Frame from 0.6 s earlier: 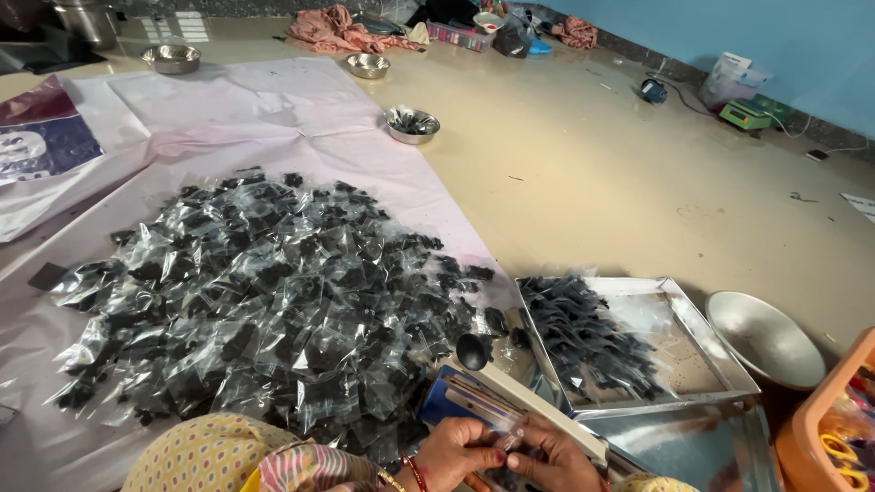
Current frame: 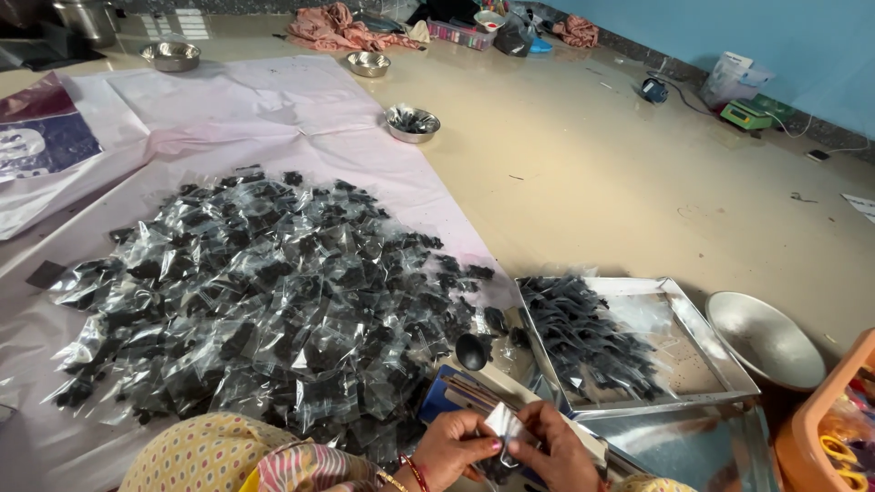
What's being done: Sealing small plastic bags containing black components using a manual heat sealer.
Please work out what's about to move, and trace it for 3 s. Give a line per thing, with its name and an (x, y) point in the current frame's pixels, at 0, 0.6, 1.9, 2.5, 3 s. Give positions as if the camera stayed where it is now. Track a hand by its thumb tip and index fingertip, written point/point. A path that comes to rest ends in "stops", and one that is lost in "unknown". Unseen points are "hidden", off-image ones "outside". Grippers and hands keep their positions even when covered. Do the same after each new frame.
small clear bag of black components: (502, 437) (493, 432) (465, 412) (467, 418) (440, 386)
blue heat sealer with cream lever and black knob: (517, 402) (517, 402) (482, 408) (489, 416) (545, 431)
left hand: (496, 442)/(495, 440) (481, 440)/(479, 441) (484, 416)/(477, 424) (483, 419)/(477, 425) (438, 393)/(432, 387)
right hand: (509, 449)/(515, 425) (510, 438)/(511, 437) (425, 344)/(443, 358) (426, 348)/(441, 360) (673, 362)/(660, 365)

